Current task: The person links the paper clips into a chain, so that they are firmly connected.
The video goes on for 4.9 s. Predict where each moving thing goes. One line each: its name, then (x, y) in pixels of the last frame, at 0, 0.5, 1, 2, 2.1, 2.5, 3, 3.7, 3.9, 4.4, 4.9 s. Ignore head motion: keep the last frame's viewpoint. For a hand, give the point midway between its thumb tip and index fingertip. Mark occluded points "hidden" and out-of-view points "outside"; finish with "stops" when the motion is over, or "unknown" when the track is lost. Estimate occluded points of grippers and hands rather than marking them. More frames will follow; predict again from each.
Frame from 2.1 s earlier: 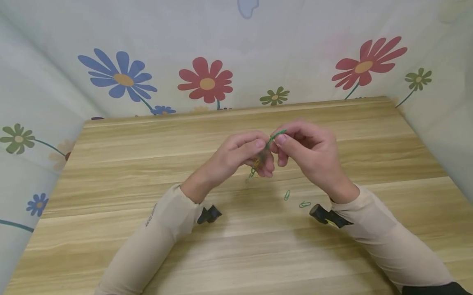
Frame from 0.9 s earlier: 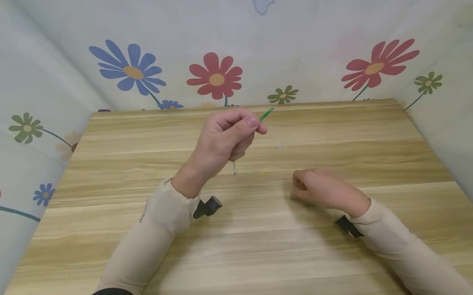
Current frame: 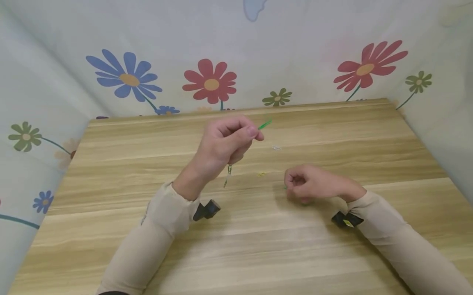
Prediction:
paper clip chain: (230, 169) (237, 178) (247, 193) (251, 188) (249, 191) (259, 195) (252, 190) (222, 164) (221, 166) (225, 166) (229, 168)
green paper clip: (287, 188) (299, 165) (305, 164) (297, 167) (300, 166) (300, 171) (288, 161) (254, 123) (257, 124) (259, 126) (259, 133)
green paper clip: (307, 204) (307, 204) (307, 204) (307, 204) (307, 204) (307, 204) (307, 204) (307, 204) (305, 204) (290, 171) (268, 126)
left hand: (253, 138) (267, 150) (277, 170) (273, 166) (272, 167) (286, 178) (277, 168) (244, 135) (245, 135) (245, 138) (245, 140)
right hand: (285, 191) (294, 171) (297, 172) (298, 172) (300, 169) (303, 169) (298, 169) (300, 202) (302, 201) (285, 173) (265, 132)

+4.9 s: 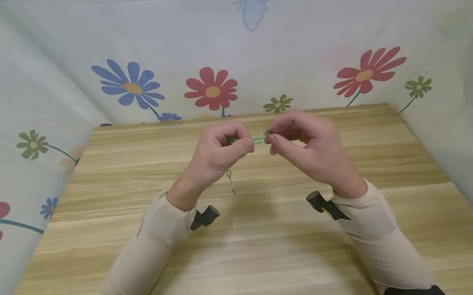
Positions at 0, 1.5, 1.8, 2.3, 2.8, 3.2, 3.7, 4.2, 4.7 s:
paper clip chain: (229, 175) (250, 156) (249, 165) (232, 175) (228, 172) (229, 177) (226, 174) (225, 178) (229, 176)
green paper clip: (268, 134) (281, 133) (273, 140) (267, 135) (264, 130) (264, 132) (258, 139) stops
white paper clip: (279, 154) (279, 154) (279, 154) (279, 154) (279, 154) (275, 148) (270, 141) (269, 133) (266, 137)
left hand: (245, 147) (255, 148) (256, 153) (249, 148) (251, 141) (254, 143) (248, 146) (241, 147) (242, 146)
right hand: (265, 139) (280, 133) (272, 139) (270, 130) (271, 144) (275, 154) (267, 143) (267, 137) (265, 141)

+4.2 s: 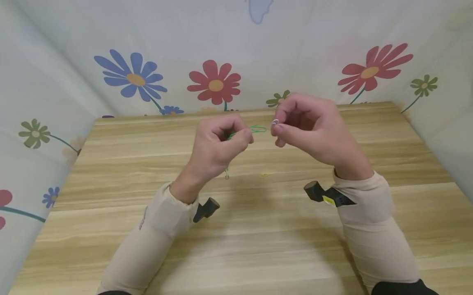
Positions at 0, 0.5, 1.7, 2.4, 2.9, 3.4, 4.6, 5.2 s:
paper clip chain: (227, 170) (231, 168) (255, 159) (245, 171) (227, 168) (232, 165) (225, 173) (227, 171)
green paper clip: (258, 129) (259, 130) (277, 129) hidden hidden hidden hidden hidden
white paper clip: (275, 123) (272, 126) (284, 122) (257, 134) (235, 116) (238, 122) (269, 134) (267, 140)
yellow paper clip: (265, 173) (265, 173) (265, 173) (265, 173) hidden hidden (278, 131) (274, 132)
left hand: (244, 140) (245, 139) (263, 136) (253, 144) (243, 131) (242, 134) (258, 142) (258, 142)
right hand: (270, 130) (268, 135) (289, 124) (268, 128) (259, 169) (260, 176) (275, 134) (275, 136)

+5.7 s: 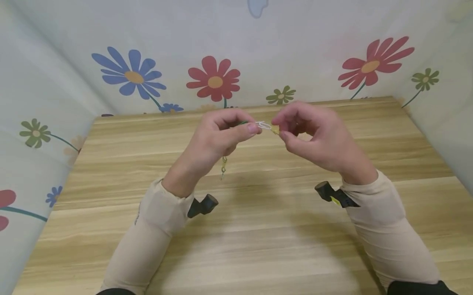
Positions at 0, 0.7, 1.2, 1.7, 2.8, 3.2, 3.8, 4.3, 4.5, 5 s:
paper clip chain: (224, 161) (277, 131) (342, 108) (355, 116) (268, 161) (271, 161) (274, 170) (290, 162) (298, 155) (285, 167)
white paper clip: (264, 125) (325, 99) (393, 87) (461, 75) (325, 123) (283, 139) hidden hidden hidden hidden
yellow paper clip: (275, 129) (344, 89) hidden hidden (267, 124) (269, 122) (281, 123) (290, 123) (290, 124) (285, 129)
left hand: (252, 130) (263, 142) (266, 144) (262, 143) (255, 115) (259, 112) (263, 119) (264, 125) (266, 127) (271, 141)
right hand: (273, 131) (344, 95) unknown

